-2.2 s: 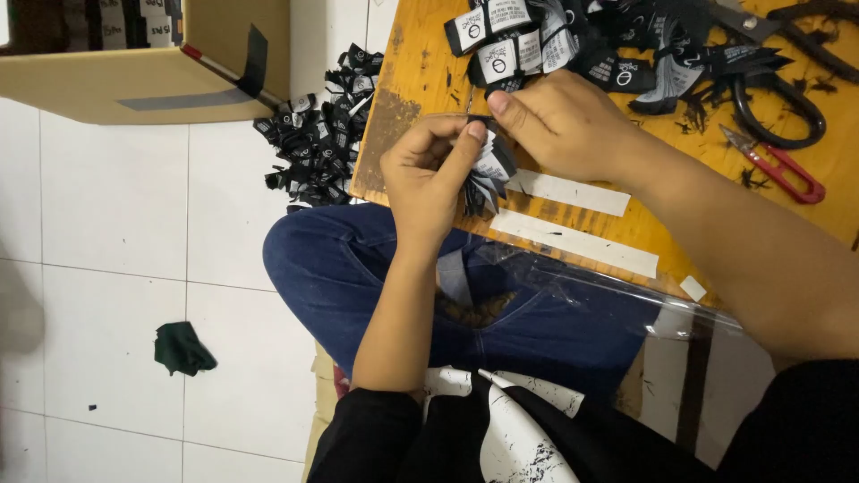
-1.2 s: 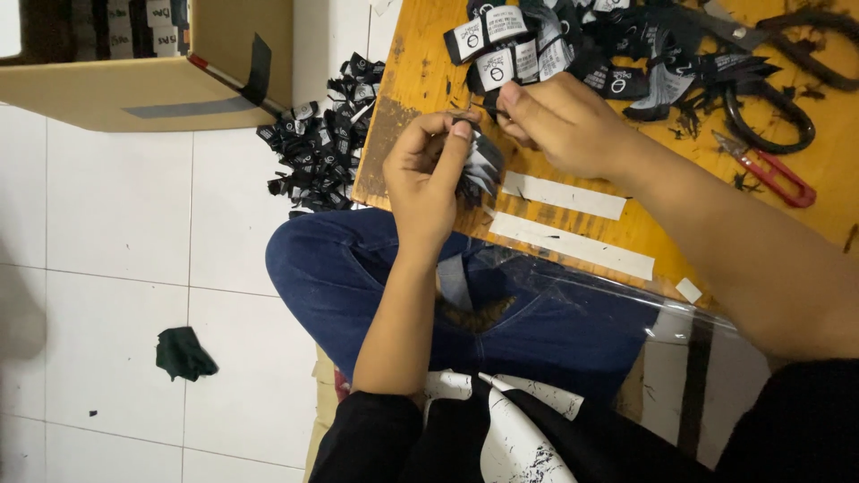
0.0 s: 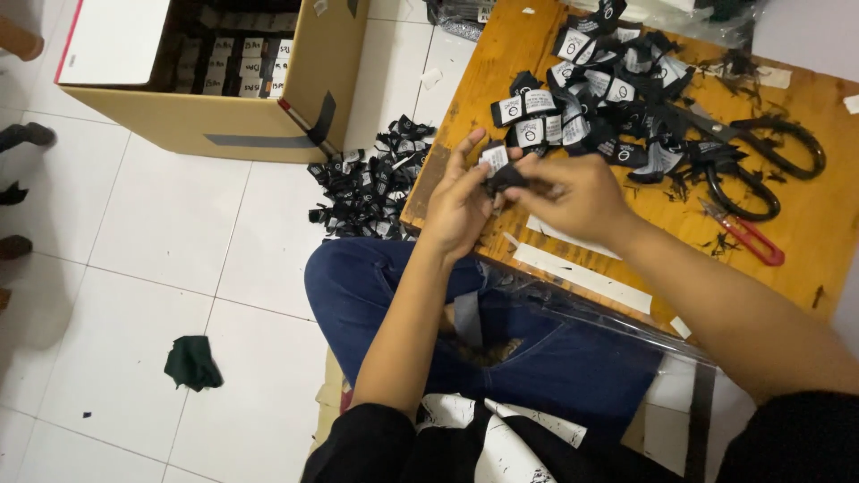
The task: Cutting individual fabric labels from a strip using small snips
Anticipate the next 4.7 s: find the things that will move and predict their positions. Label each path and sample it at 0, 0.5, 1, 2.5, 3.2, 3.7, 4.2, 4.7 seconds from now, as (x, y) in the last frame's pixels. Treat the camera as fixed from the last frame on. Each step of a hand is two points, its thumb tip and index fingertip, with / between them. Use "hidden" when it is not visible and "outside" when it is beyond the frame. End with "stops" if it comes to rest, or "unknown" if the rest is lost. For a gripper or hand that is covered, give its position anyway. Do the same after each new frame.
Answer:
bundle of black and white fabric labels: (501, 170) (533, 171) (517, 168) (505, 178) stops
small black thread snips: (563, 155) (580, 148) (579, 143) (549, 160) (533, 171) stops
left hand: (484, 165)/(482, 128) (527, 192)/(513, 138) (523, 190)/(514, 178) (515, 177)/(519, 166) (517, 177)/(520, 181) stops
right hand: (510, 191)/(516, 179) (539, 189)/(544, 170) (531, 176)/(540, 157) (554, 135)/(550, 190) (536, 153)/(554, 203) (535, 157)/(561, 206) stops

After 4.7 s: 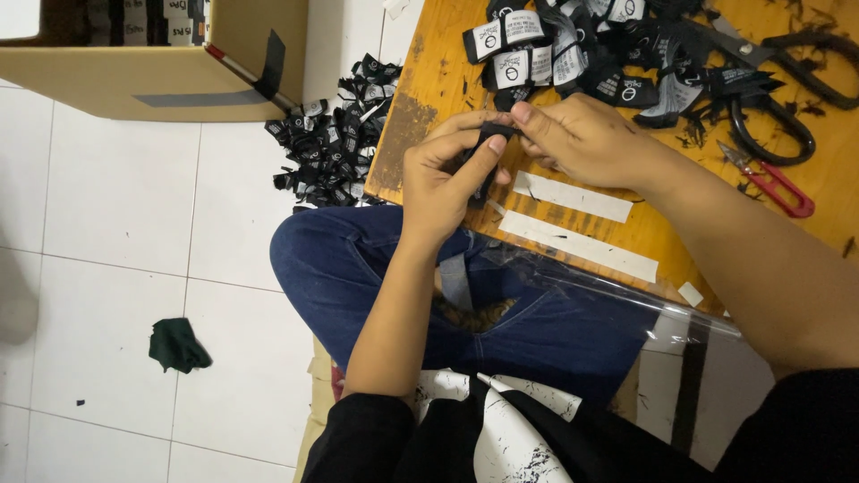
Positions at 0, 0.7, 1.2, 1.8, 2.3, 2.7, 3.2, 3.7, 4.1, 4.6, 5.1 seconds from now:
small black thread snips: (518, 131) (521, 135) (519, 137) (521, 139) (521, 139) (520, 127) (552, 110) (617, 44) (567, 133) (558, 117) (562, 109)
left hand: (498, 146)/(505, 143) (503, 151)/(511, 143) (507, 147)/(512, 152) (513, 151)/(518, 155) (511, 150)/(516, 152) (503, 154)/(508, 145) (518, 168)/(516, 144) (529, 168)/(527, 155) (460, 134)/(510, 124) (504, 154)/(470, 77) (504, 156)/(472, 90)
right hand: (520, 115)/(553, 171) (519, 113)/(559, 170) (519, 103)/(565, 165) (518, 100)/(573, 166) (520, 101)/(573, 166) (524, 96)/(571, 167) (508, 147)/(506, 129) (567, 59)/(563, 61) (509, 157)/(508, 150) (505, 139)/(512, 106) (504, 136)/(514, 119)

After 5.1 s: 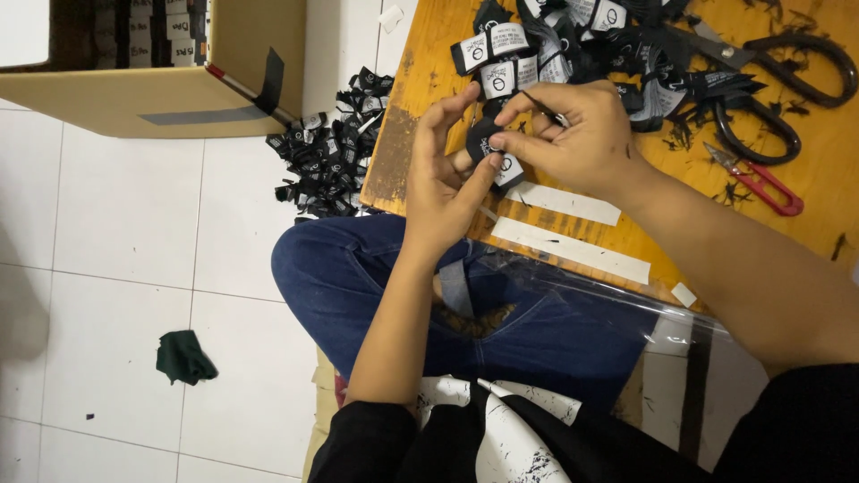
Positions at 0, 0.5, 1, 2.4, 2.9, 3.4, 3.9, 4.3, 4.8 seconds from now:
small black thread snips: (549, 113) (549, 130) (551, 125) (546, 105) (615, 50) (512, 129) (508, 134) stops
left hand: (495, 160)/(462, 97) (498, 161)/(464, 117) (495, 160)/(456, 116) (503, 158)/(506, 152) (501, 160)/(506, 158) (488, 147)/(496, 135) (489, 149)/(497, 143) (492, 149)/(499, 156) (497, 153)/(504, 161)
right hand: (494, 141)/(503, 124) (497, 137)/(501, 124) (500, 134)/(520, 136) (509, 126)/(511, 125) (573, 51)/(570, 64) (520, 113)/(530, 158) (516, 120)/(541, 164) stops

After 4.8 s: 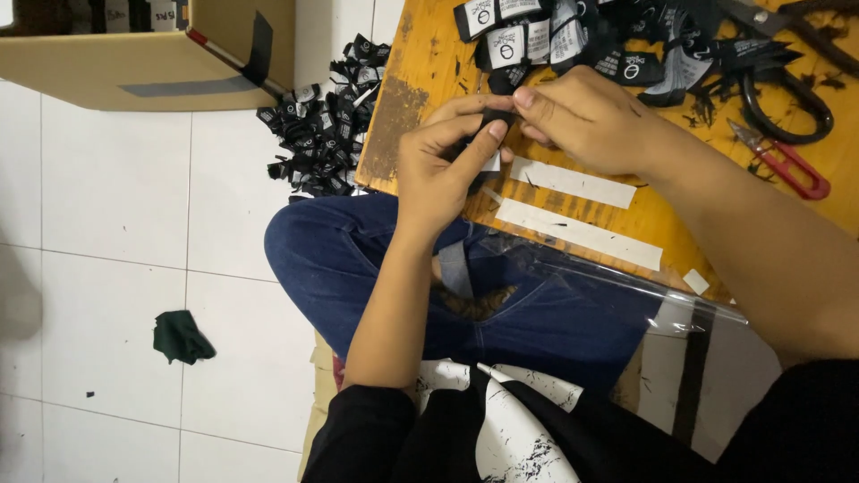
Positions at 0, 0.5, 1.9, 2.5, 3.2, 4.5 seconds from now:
small black thread snips: (514, 115) (513, 118) (552, 133) (566, 105) (563, 106) (537, 104)
left hand: (502, 131)/(510, 140) (506, 134)/(512, 132) (482, 127)/(471, 67) (499, 131)/(465, 66) (500, 135)/(506, 123) (496, 132)/(499, 126)
right hand: (520, 98)/(553, 149) (516, 98)/(555, 152) (501, 165)/(502, 156) (507, 116)/(514, 107) (510, 129)/(503, 108) (536, 67)/(530, 138)

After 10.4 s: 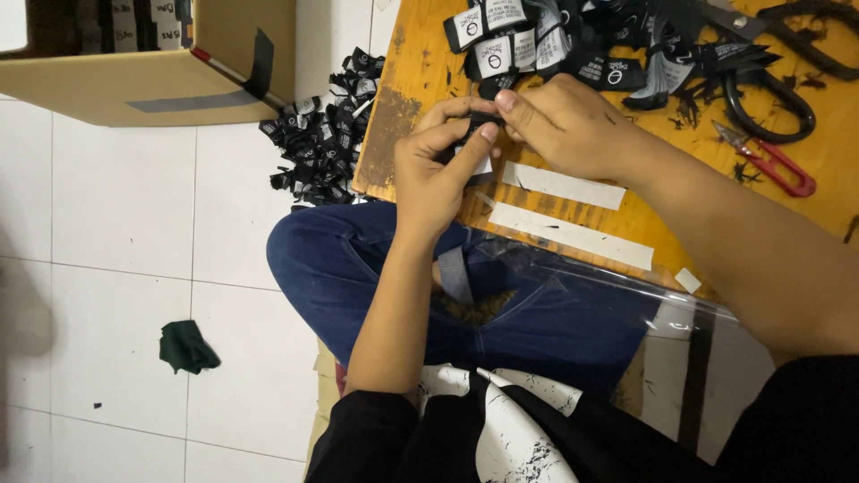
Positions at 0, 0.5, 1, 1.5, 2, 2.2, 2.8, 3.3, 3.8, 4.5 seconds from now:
small black thread snips: (498, 119) (497, 117) (503, 109) (496, 114) (493, 113) (494, 114) (536, 87) (543, 107) (543, 123) (552, 111)
left hand: (494, 134)/(499, 143) (495, 134)/(498, 143) (485, 130)/(491, 130) (481, 128)/(489, 142) (481, 127)/(489, 140) (483, 127)/(491, 144) (457, 122)/(488, 135) (452, 120)/(492, 128) (478, 135)/(450, 71) (484, 138)/(450, 107)
right hand: (501, 101)/(540, 151) (501, 98)/(540, 154) (511, 90)/(534, 148) (505, 96)/(548, 152) (504, 94)/(546, 151) (504, 98)/(538, 150) (488, 125)/(488, 102) (491, 121)/(488, 108) (490, 131)/(493, 121) (497, 121)/(503, 110)

